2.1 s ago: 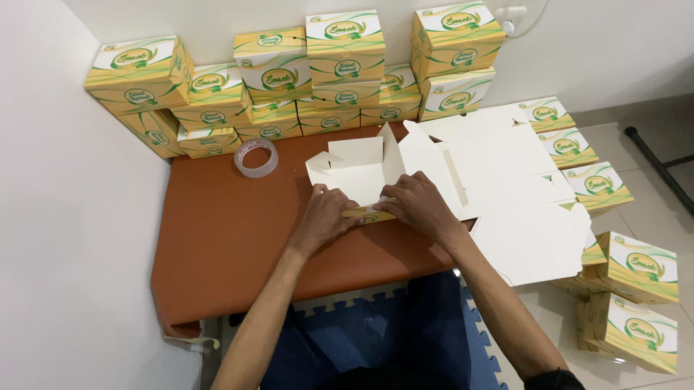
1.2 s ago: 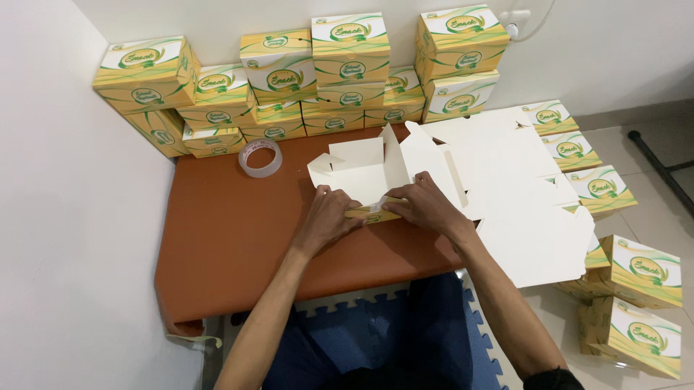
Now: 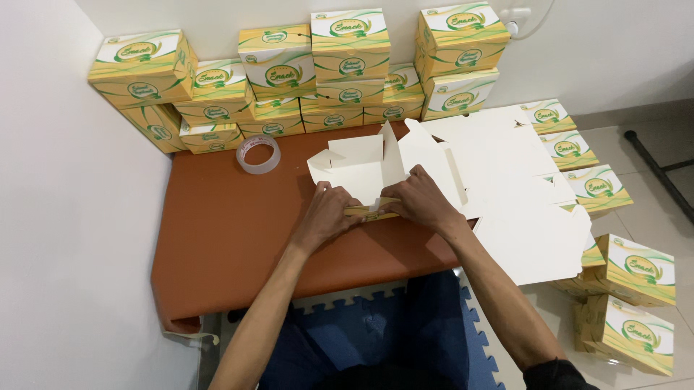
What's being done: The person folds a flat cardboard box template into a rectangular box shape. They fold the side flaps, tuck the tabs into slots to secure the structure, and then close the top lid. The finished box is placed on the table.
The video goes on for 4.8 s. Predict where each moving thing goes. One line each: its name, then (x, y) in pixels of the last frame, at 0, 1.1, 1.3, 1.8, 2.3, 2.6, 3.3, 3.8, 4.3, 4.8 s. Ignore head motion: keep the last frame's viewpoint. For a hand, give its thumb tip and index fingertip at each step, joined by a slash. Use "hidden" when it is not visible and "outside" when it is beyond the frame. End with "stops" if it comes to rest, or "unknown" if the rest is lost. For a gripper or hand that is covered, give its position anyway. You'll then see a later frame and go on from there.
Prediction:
yellow and white cardboard snack box: (363, 177) (363, 177) (363, 177) (363, 178) (360, 179) (360, 178) (360, 179) (355, 184) (349, 190) (355, 187)
left hand: (361, 221)/(357, 216) (360, 220)/(358, 216) (360, 219)/(358, 214) (360, 218)/(358, 215) (362, 215)/(358, 212) (363, 216)/(359, 215) (361, 216)/(358, 216) (336, 236)/(339, 216) (346, 238)/(345, 244) (353, 227)/(354, 231)
right hand: (384, 209)/(385, 201) (378, 211)/(384, 207) (378, 214)/(384, 206) (378, 216)/(381, 203) (375, 217)/(375, 202) (386, 215)/(387, 207) (376, 213)/(377, 207) (380, 216)/(378, 211) (384, 221)/(374, 207) (385, 229)/(381, 217)

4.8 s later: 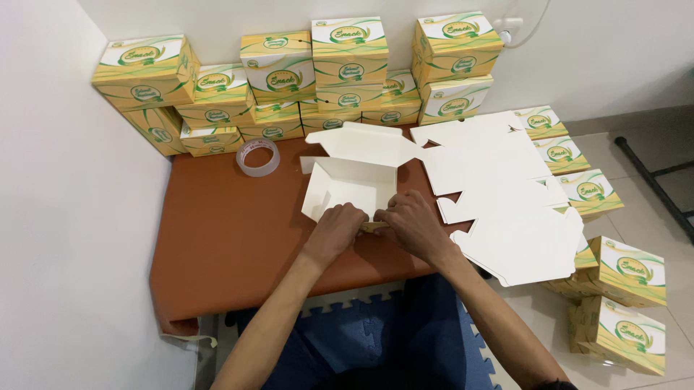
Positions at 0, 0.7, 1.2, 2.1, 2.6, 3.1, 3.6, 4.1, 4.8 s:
yellow and white cardboard snack box: (354, 188) (354, 188) (351, 187) (361, 182) (360, 179) stops
left hand: (352, 227)/(353, 231) (353, 233)/(358, 217) (349, 237)/(349, 218) (367, 228)/(366, 222) (348, 222)/(350, 222) (353, 217)/(355, 222) (346, 215)/(348, 221) (349, 211)/(352, 215) (359, 210)/(365, 191)
right hand: (383, 230)/(379, 218) (378, 224)/(376, 210) (381, 222)/(375, 210) (369, 231)/(375, 219) (379, 208)/(379, 206) (390, 206)/(385, 204) (398, 215)/(397, 215) (400, 218)/(393, 214) (392, 200)/(389, 193)

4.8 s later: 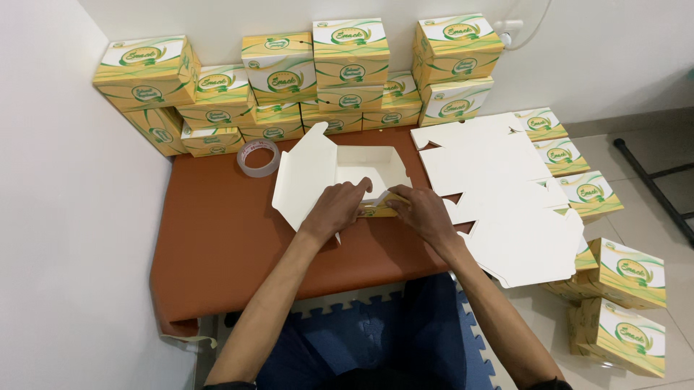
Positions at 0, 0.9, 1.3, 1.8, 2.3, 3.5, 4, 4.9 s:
left hand: (360, 212)/(366, 193) (360, 212)/(366, 189) (360, 212)/(366, 189) (360, 210)/(366, 185) (360, 210)/(365, 183) (361, 210)/(365, 165) (362, 212)/(365, 164) (345, 203)/(338, 206)
right hand: (393, 202)/(390, 195) (385, 206)/(385, 203) (377, 208)/(379, 202) (373, 207)/(376, 198) (372, 210)/(372, 201) (370, 203)/(381, 161) (366, 205)/(369, 199) (365, 201)/(376, 198)

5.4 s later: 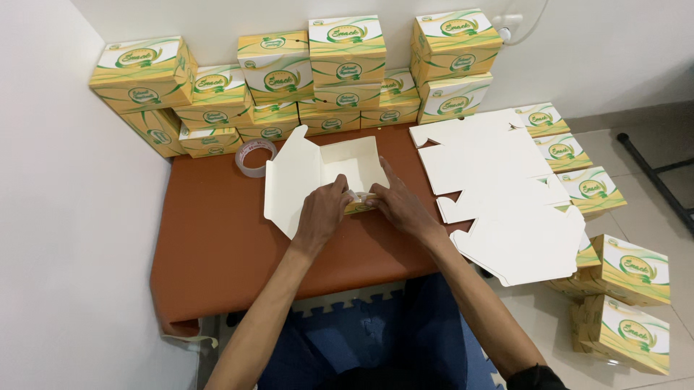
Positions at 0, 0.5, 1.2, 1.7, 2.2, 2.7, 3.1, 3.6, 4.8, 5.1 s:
yellow and white cardboard snack box: (346, 174) (345, 175) (346, 176) (348, 180) (349, 183) (345, 183) (349, 192) (355, 190) (348, 192) (349, 193)
left hand: (350, 199)/(344, 195) (349, 199)/(346, 196) (347, 207)/(349, 200) (346, 211)/(348, 213) (349, 216)/(348, 213) (281, 211)/(275, 229) (294, 175)/(289, 159) (303, 168)/(307, 146) (308, 188)/(306, 166) (308, 195)/(309, 166)
right hand: (366, 201)/(371, 197) (364, 200)/(373, 197) (361, 203)/(372, 205) (383, 168)/(383, 156) (387, 177)/(388, 151) (380, 157)/(381, 141) (400, 170)/(415, 158) (389, 147)/(396, 146) (385, 175)/(377, 150) (381, 174)/(373, 155)

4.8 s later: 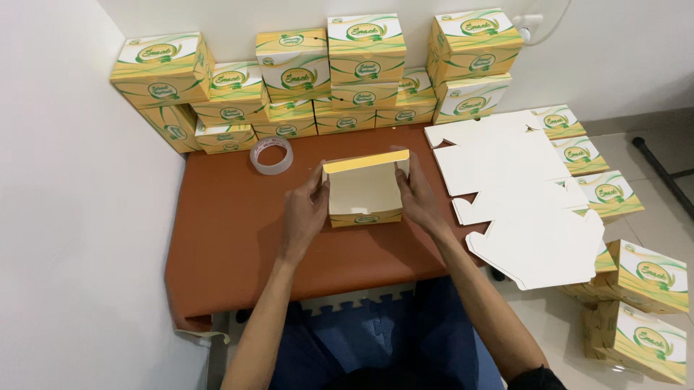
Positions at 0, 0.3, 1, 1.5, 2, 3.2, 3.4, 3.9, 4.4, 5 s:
left hand: (324, 187)/(322, 165) (325, 193)/(326, 165) (329, 203)/(330, 171) (330, 204)/(314, 170) (337, 213)/(334, 166) (335, 204)/(332, 180) (342, 209)/(334, 183) (346, 209)/(336, 180) (344, 214)/(346, 194) (343, 213)/(343, 196)
right hand: (402, 174)/(394, 150) (398, 174)/(390, 154) (393, 187)/(388, 163) (388, 191)/(387, 162) (388, 208)/(390, 164) (385, 207)/(390, 166) (384, 205)/(390, 168) (381, 202)/(383, 171) (378, 206)/(381, 177) (384, 204)/(393, 168)

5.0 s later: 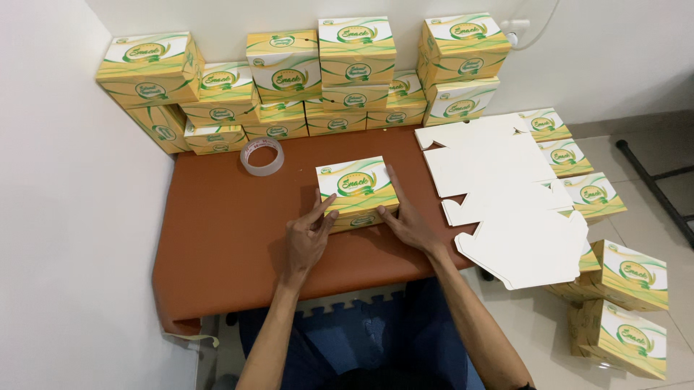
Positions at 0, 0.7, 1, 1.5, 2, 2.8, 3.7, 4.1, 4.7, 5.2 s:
left hand: (334, 212)/(335, 195) (341, 210)/(339, 190) (335, 209)/(334, 192) (335, 209)/(334, 191) (333, 208)/(334, 191) (341, 201)/(337, 189) (352, 181)/(320, 160) (355, 183)/(322, 159) (352, 186)/(354, 160) (354, 187)/(354, 162)
right hand: (376, 204)/(385, 168) (387, 194)/(387, 163) (376, 203)/(379, 170) (379, 207)/(375, 182) (382, 206)/(376, 184) (391, 183)/(377, 180) (370, 168)/(382, 149) (373, 169)/(385, 150) (365, 169)/(375, 149) (369, 175)/(369, 152)

